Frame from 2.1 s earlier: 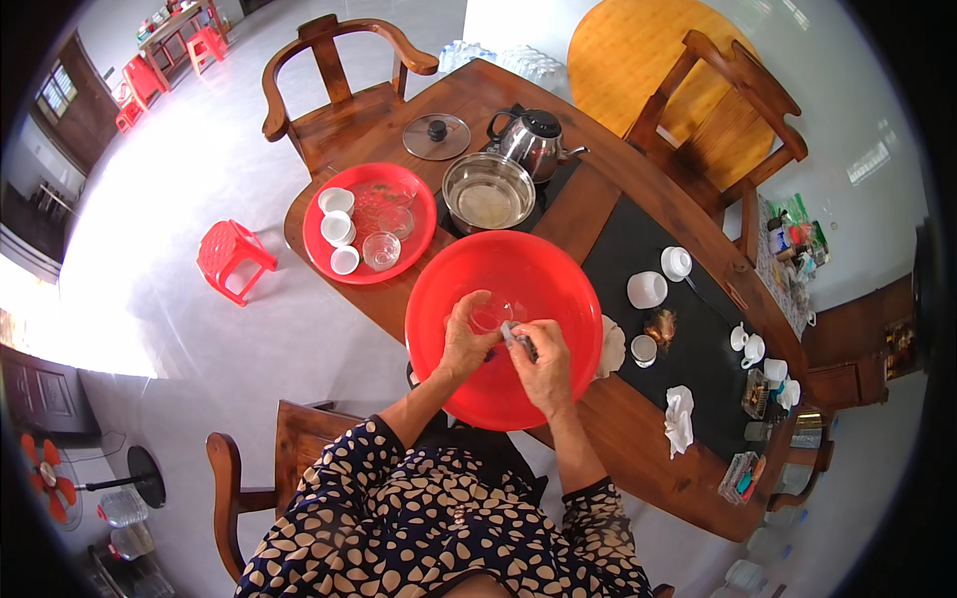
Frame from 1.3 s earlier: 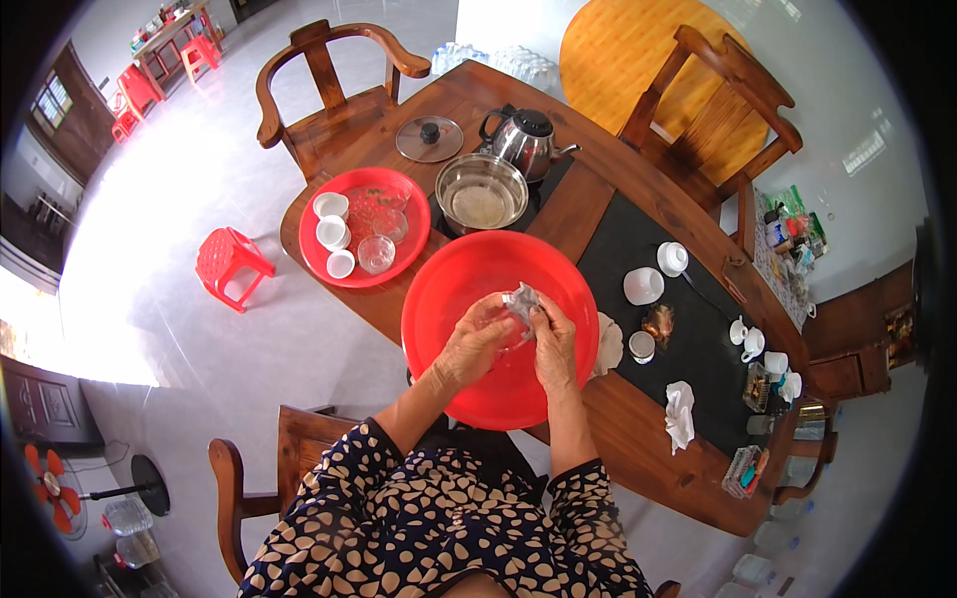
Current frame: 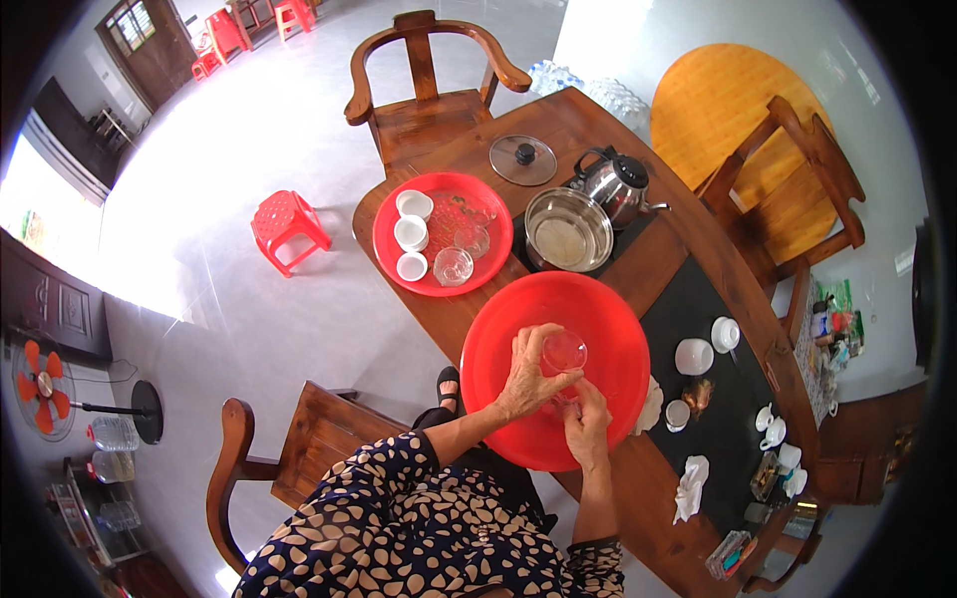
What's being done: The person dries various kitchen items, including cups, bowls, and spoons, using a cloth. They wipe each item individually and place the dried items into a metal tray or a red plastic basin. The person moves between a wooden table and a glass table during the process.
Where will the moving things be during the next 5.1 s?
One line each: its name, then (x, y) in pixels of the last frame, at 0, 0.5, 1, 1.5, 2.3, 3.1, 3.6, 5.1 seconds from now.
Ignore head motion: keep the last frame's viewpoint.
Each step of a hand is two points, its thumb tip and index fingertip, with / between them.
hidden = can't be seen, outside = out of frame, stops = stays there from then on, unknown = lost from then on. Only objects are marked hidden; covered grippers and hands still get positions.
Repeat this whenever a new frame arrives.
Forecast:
clear glass pitcher: (564, 356) (553, 307) (464, 182) (453, 197) stops
grey wiping cloth: (565, 395) (548, 419) (548, 419) (548, 419) (549, 403) (569, 412) (528, 404) (595, 344)
white mug with handle: (694, 356) (694, 356) (694, 356) (694, 356) (695, 355) (636, 347) (537, 336) (561, 360)
left hand: (576, 370)/(554, 326) (535, 342)/(515, 312) (525, 385)/(530, 371) (521, 391)/(525, 376) (534, 426)/(556, 397) (597, 355)/(602, 347) (539, 342)/(545, 331) (554, 373)/(563, 360)
right hand: (576, 399)/(574, 381) (558, 333)/(556, 330) (468, 204)/(469, 200) (454, 207)/(456, 211) (688, 366)/(717, 347) (621, 375)/(660, 326) (537, 419)/(540, 392) (600, 352)/(591, 331)

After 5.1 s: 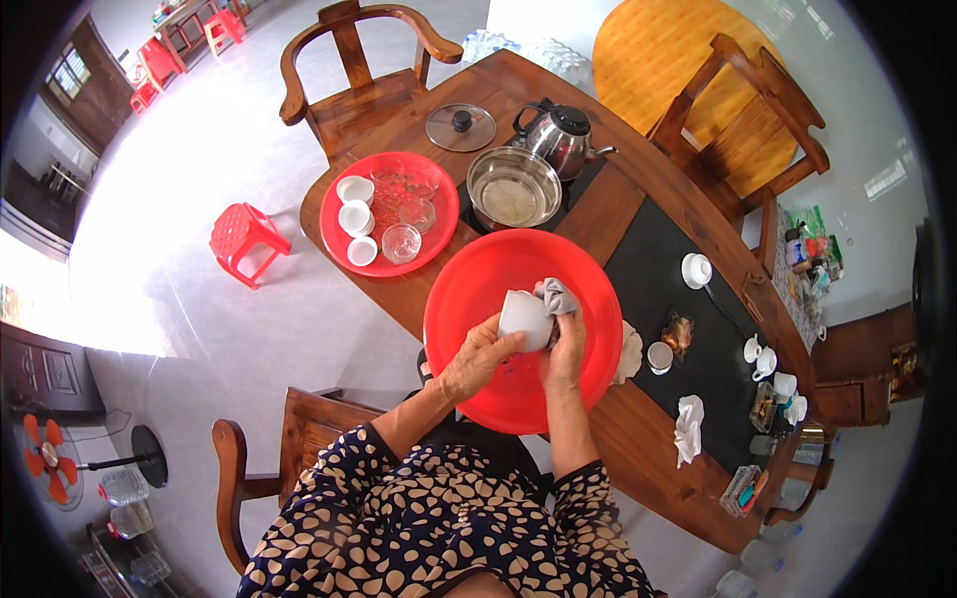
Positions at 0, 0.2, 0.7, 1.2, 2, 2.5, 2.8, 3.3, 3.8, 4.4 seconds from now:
grey wiping cloth: (558, 298) (542, 315) (539, 330) (555, 288) (565, 311) (532, 318) (513, 337) (512, 353) (533, 329) (528, 362)
white mug with handle: (525, 320) (515, 313) (505, 304) (523, 316) (518, 327) (510, 321) (502, 320) (499, 319) (506, 315) (568, 297)
left hand: (520, 333)/(528, 319) (510, 312)/(519, 301) (495, 297)/(513, 297) (497, 308)/(526, 305) (507, 312)/(516, 307) (490, 296)/(522, 303) (482, 291)/(508, 299) (503, 304)/(495, 297) (517, 331)/(491, 292) (515, 333)/(525, 322)
right hand: (564, 305)/(551, 285) (545, 328)/(551, 306) (535, 341)/(540, 323) (559, 297)/(557, 286) (564, 314)/(573, 302) (535, 328)/(538, 306) (508, 347)/(504, 327) (506, 347)/(495, 340) (541, 334)/(538, 317) (556, 330)/(562, 317)

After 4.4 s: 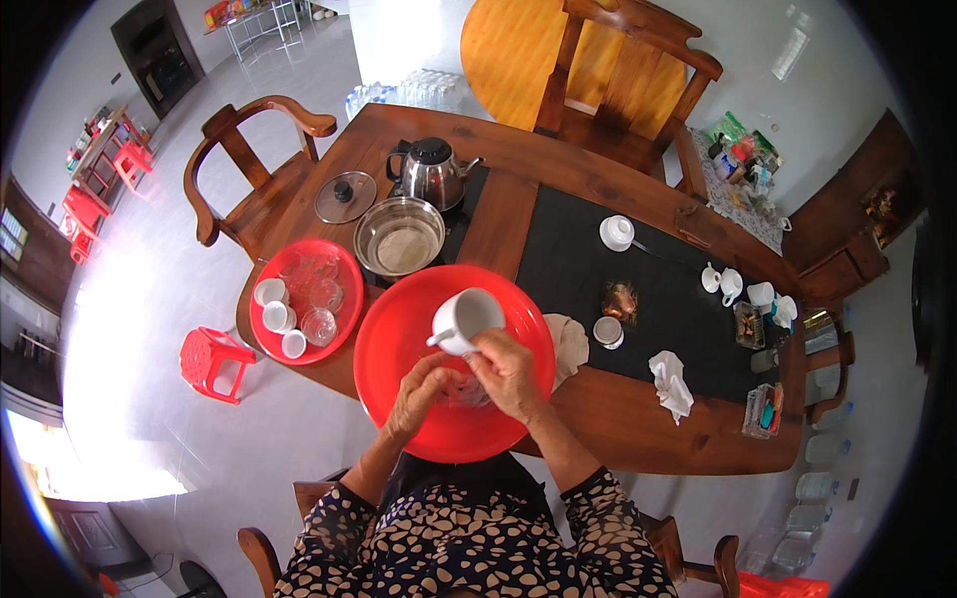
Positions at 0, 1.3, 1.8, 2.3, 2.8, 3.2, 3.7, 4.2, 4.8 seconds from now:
grey wiping cloth: (467, 392) (456, 377) (458, 389) (461, 387) (453, 392) (460, 397) (457, 410) (454, 388) (451, 325)
white mug with handle: (468, 321) (496, 250) stops
small white teacup: (610, 336) (610, 336) (610, 336) (610, 336) (610, 336) (608, 336) (471, 356) (416, 348) (441, 349)
small round tea strainer: (607, 330) (607, 330) (607, 330) (605, 334) (610, 367) (611, 371) stops
left hand: (440, 371)/(452, 355) (466, 389)/(463, 371) (460, 402)/(459, 389) (464, 399)/(457, 371) (459, 407)/(454, 391) (470, 415)/(467, 386) (455, 361)/(469, 359) (414, 354)/(420, 344) (444, 360)/(455, 352)
right hand: (471, 356)/(472, 341) (499, 272)/(501, 268) (545, 289)/(548, 277) (595, 344)/(613, 318) (598, 376)/(620, 354) (597, 345)/(621, 332) (471, 375)/(482, 335) (457, 388)/(449, 376) (460, 323)/(457, 313)

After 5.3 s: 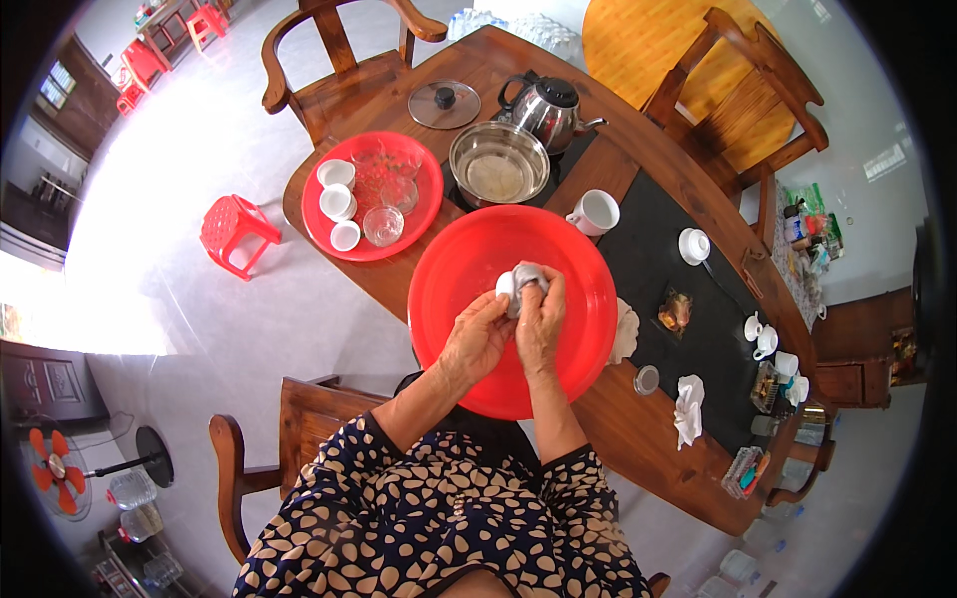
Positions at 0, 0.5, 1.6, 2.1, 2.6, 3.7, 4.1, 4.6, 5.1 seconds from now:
grey wiping cloth: (526, 283) (519, 311) (524, 331) (525, 328) (528, 329) (538, 357) (578, 379) (621, 406) (621, 406)
small white teacup: (507, 287) (495, 293) (506, 326) (502, 313) (482, 303) (511, 306) (488, 311) (470, 321) (450, 308)
left hand: (501, 296)/(513, 289) (488, 298)/(495, 291) (505, 297)/(518, 311) (515, 306)/(509, 306) (482, 284)/(491, 289) (520, 318)/(514, 274) (497, 327)/(488, 295) (475, 337)/(467, 301) (463, 321)/(444, 288)
right hand: (533, 283)/(532, 270) (520, 322)/(521, 300) (518, 334)/(509, 313) (515, 330)/(507, 318) (523, 338)/(523, 310) (531, 343)/(530, 318) (522, 343)/(522, 325) (542, 354)/(555, 331) (572, 356)/(582, 339)

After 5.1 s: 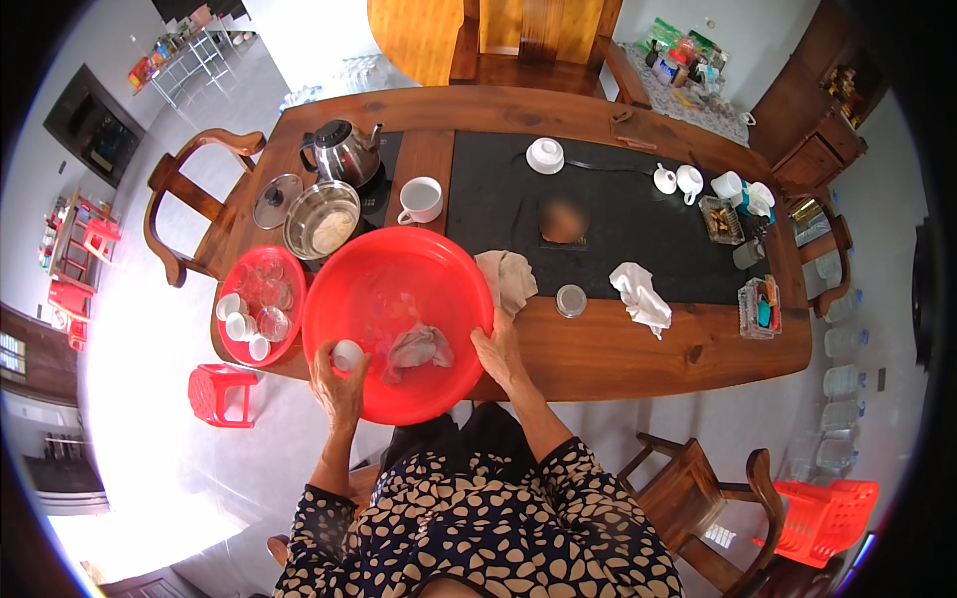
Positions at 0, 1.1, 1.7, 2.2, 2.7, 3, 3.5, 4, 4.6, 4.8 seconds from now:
small white teacup: (347, 356) (423, 355) (317, 302) (275, 265) (278, 271) (268, 267) stops
large red plastic basin: (398, 324) (463, 327) (463, 327) (463, 327) (463, 327) (463, 327) (463, 327) (467, 332) (454, 337) (440, 338)
left hand: (366, 358)/(336, 344) (452, 370)/(422, 330) (336, 338)/(289, 309) (302, 347)/(263, 317) (297, 347)/(275, 322) (292, 345)/(258, 313) (311, 330)/(292, 299) (386, 334)/(380, 317) (378, 367)/(389, 340) (367, 377)/(378, 345)
right hand: (479, 329)/(480, 308) (497, 332)/(493, 321) (328, 291)/(330, 292) (289, 258)/(288, 253) (288, 259)/(292, 255) (281, 271)/(287, 266) (461, 273)/(469, 272) (581, 327)/(586, 337) (559, 337)/(559, 338) (579, 323)/(582, 317)

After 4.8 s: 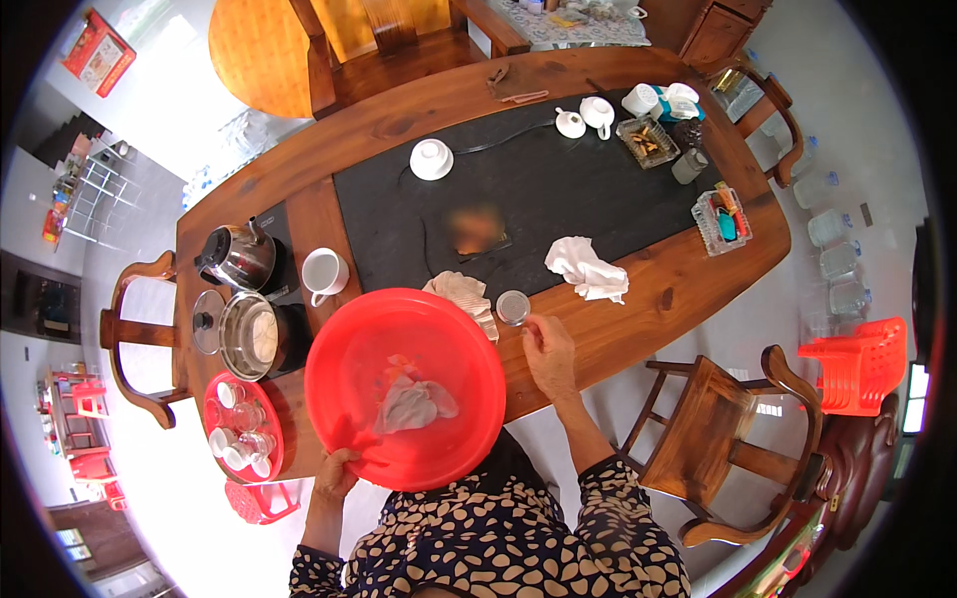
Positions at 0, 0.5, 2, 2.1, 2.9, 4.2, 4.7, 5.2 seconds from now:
large red plastic basin: (405, 389) (394, 395) (230, 474) (227, 477) (231, 585) outside outside outside
left hand: (357, 456)/(353, 421) (351, 463)/(347, 422) (248, 531)/(241, 507) (248, 534)/(242, 511) outside outside outside outside
right hand: (526, 330)/(527, 322) (472, 361)/(471, 349) (261, 424)/(249, 407) (252, 424)/(241, 410) (190, 532)/(191, 534) outside outside outside

